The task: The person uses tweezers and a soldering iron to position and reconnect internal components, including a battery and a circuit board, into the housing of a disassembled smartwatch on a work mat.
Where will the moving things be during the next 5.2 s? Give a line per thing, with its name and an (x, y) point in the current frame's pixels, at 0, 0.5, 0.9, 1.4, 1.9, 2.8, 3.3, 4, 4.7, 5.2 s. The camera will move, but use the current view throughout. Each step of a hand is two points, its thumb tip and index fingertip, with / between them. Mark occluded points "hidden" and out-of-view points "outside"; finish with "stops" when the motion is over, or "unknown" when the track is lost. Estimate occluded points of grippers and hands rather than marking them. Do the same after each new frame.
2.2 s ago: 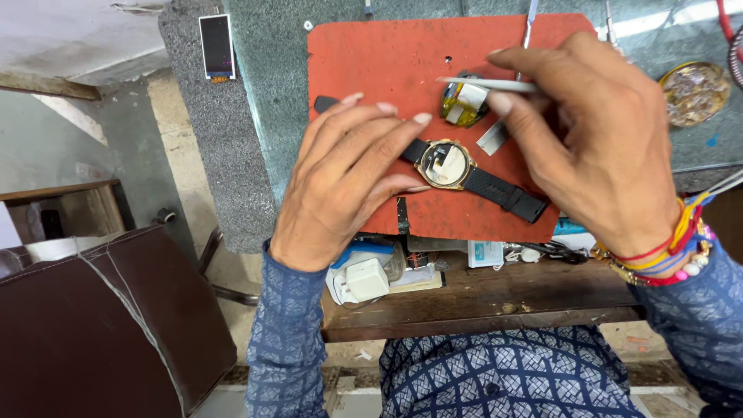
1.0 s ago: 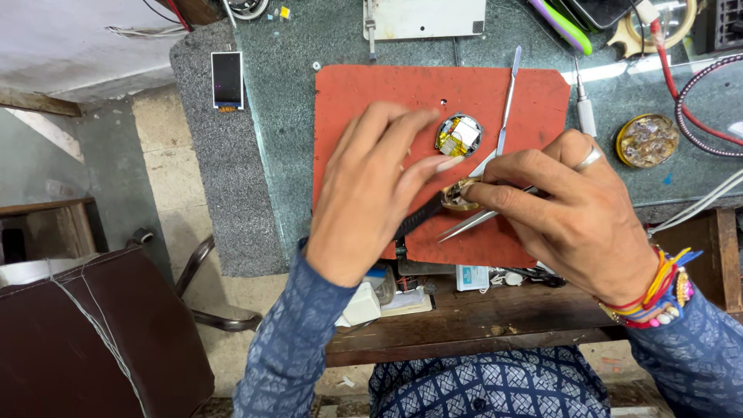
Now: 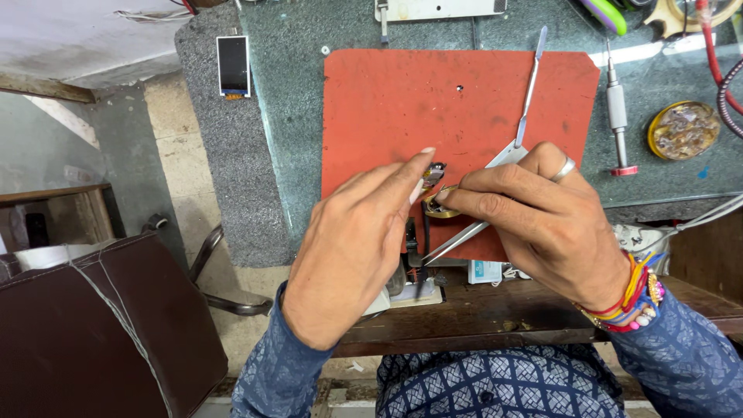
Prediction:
gold smartwatch housing with black strap: (441, 204) (426, 210) (426, 209) (429, 204) (433, 204) stops
metal tweezers: (470, 232) (448, 234) (446, 238) (485, 218) (489, 179) (492, 188) (496, 190) (499, 190) (514, 198) (529, 210)
left hand: (397, 208)/(426, 145) (395, 221)/(427, 156) (405, 217)/(424, 154) (402, 217)/(421, 154) (407, 221)/(423, 138) (410, 220)/(421, 160) (412, 222)/(423, 165) (415, 221)/(425, 166) (414, 219)/(427, 164) (412, 217)/(424, 157)
right hand: (486, 211)/(449, 196) (461, 223)/(430, 199) (450, 234)/(427, 200) (477, 232)/(459, 176) (512, 177)/(480, 165) (503, 190)/(476, 170) (506, 194)/(476, 172) (508, 200)/(478, 173) (548, 223)/(485, 178) (498, 183)/(490, 159)

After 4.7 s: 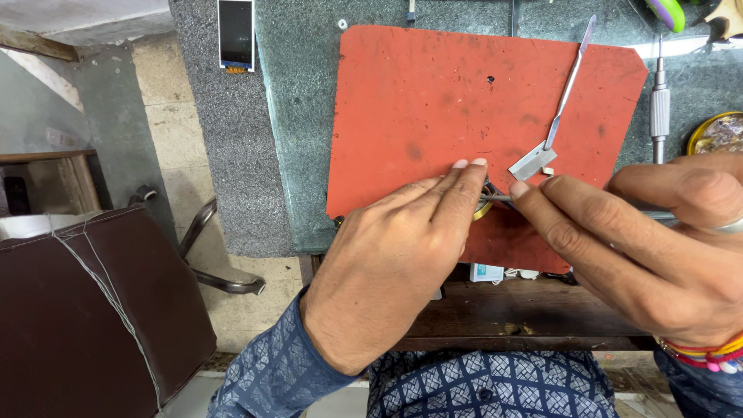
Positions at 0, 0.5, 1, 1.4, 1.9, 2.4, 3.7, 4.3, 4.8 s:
gold smartwatch housing with black strap: (479, 204) (479, 202) (478, 207) (474, 211) (475, 212) stops
metal tweezers: (563, 206) (580, 221) (543, 226) (531, 229) (532, 229) (531, 232) (521, 237) (528, 230) (529, 225)
left hand: (447, 219)/(470, 159) (447, 218)/(470, 151) (448, 212)/(465, 122) (453, 209)/(464, 109) (458, 210)/(465, 109) (461, 215)/(468, 117) (448, 209)/(463, 129) (449, 212)/(464, 126) (450, 214)/(462, 120)
right hand: (596, 235)/(536, 181) (544, 186)/(542, 158) (529, 196)/(491, 163) (537, 211)/(487, 170) (535, 211)/(484, 172) (512, 204)/(490, 172) (533, 202)/(473, 169) (498, 205)/(490, 181) (498, 209)/(500, 184)

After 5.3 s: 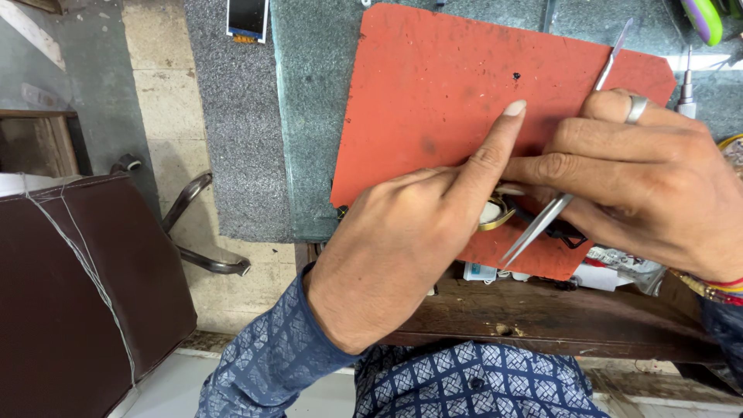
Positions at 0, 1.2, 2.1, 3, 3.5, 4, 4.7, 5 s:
gold smartwatch housing with black strap: (493, 212) (484, 196) (496, 146) (496, 112) (506, 118) (504, 122) (514, 142) (515, 148)
round circuit board module with battery: hidden (480, 164) hidden (489, 145) (479, 153) (482, 157) (492, 180) (499, 178)
metal tweezers: (548, 216) (550, 182) (551, 219) (556, 187) (580, 189) (579, 181) (561, 208) (556, 220)
left hand: (460, 201)/(505, 103) (461, 258)/(437, 209) (432, 141)/(423, 81) (504, 175)/(455, 129) (483, 174)/(454, 128) (491, 186)/(458, 125) (496, 216)/(475, 145) (507, 211)/(484, 144)
right hand: (548, 197)/(523, 165) (513, 172)/(514, 144) (529, 185)/(525, 144) (530, 132)/(535, 100) (546, 130)/(548, 98) (545, 137)/(546, 99) (550, 153)/(561, 121) (545, 157)/(559, 120)

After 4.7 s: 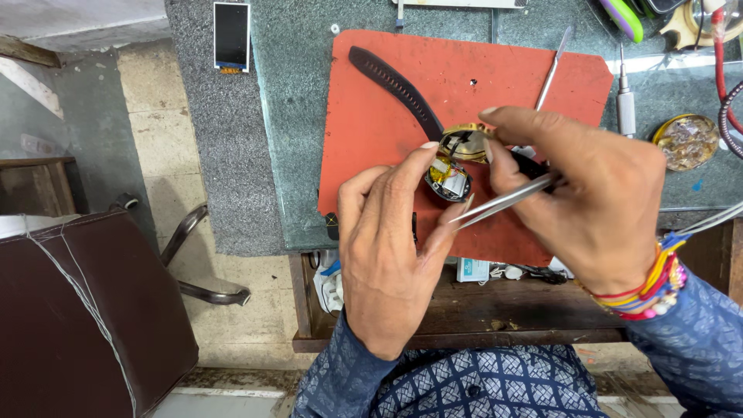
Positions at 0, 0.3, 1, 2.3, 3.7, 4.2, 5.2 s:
gold smartwatch housing with black strap: (467, 144) (467, 149) (485, 147) stops
round circuit board module with battery: (448, 179) (453, 176) (464, 158) (472, 166) stops
metal tweezers: (511, 197) (506, 208) (585, 116) (569, 209) (564, 205) (554, 206) (552, 205)
left hand: (459, 212)/(427, 149) (467, 206)/(434, 147) (475, 192)/(442, 129) (480, 185)/(462, 138) (484, 186)/(458, 141) stops
right hand: (495, 150)/(498, 121) (490, 153)/(494, 120) (574, 152)/(575, 101) (541, 191)/(546, 176) (542, 184)/(547, 172) (534, 187)/(538, 172) (533, 187)/(540, 173)

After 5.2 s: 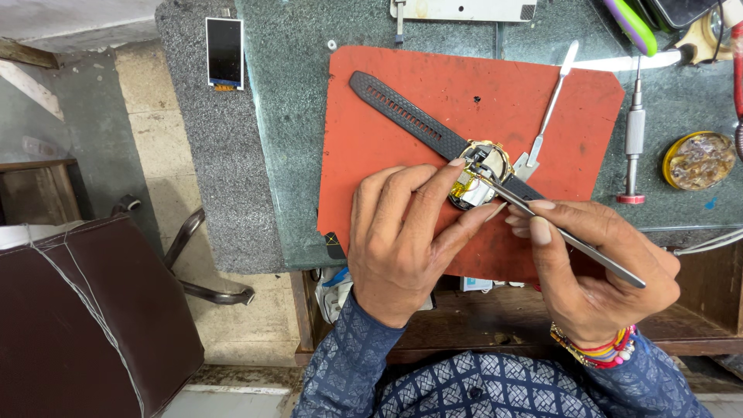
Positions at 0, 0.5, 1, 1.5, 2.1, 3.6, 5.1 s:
round circuit board module with battery: (471, 189) (471, 189) (471, 189) (471, 189) (467, 187) (463, 180) (458, 167)
metal tweezers: (557, 229) (557, 230) (557, 230) (555, 230) (552, 233) (619, 233) (396, 258)
right hand: (537, 208)/(545, 194) (538, 207)/(547, 194) (540, 210)/(547, 194) (538, 210)/(542, 194) (530, 211)/(533, 200) (583, 213)/(600, 202) (513, 190)/(538, 148)

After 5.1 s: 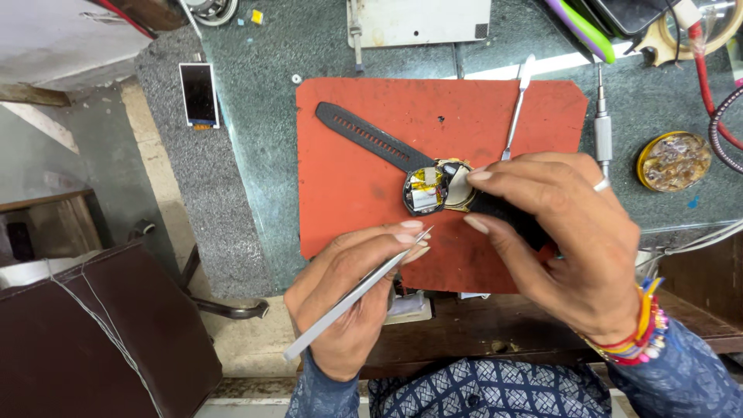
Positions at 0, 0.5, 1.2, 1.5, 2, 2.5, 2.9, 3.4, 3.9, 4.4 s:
metal tweezers: (358, 293) (378, 277) (386, 253) (386, 251) (381, 247) (379, 248) (383, 250) (374, 237) (363, 210) (360, 200)
left hand: (409, 251)/(402, 233) (404, 252)/(418, 217) (436, 223)/(436, 197) (435, 225)/(436, 199) (425, 220)/(430, 197) (429, 221)/(428, 200) (426, 221)/(432, 200) (432, 213)/(421, 194) (419, 197)/(410, 180) (416, 192)/(413, 176)
right hand: (473, 214)/(486, 176) (496, 195)/(486, 171) (508, 197)/(485, 172) (509, 197)/(485, 172) (486, 198)/(479, 176) (479, 201)/(476, 177) (480, 201)/(475, 180) (480, 209)/(466, 185) stops

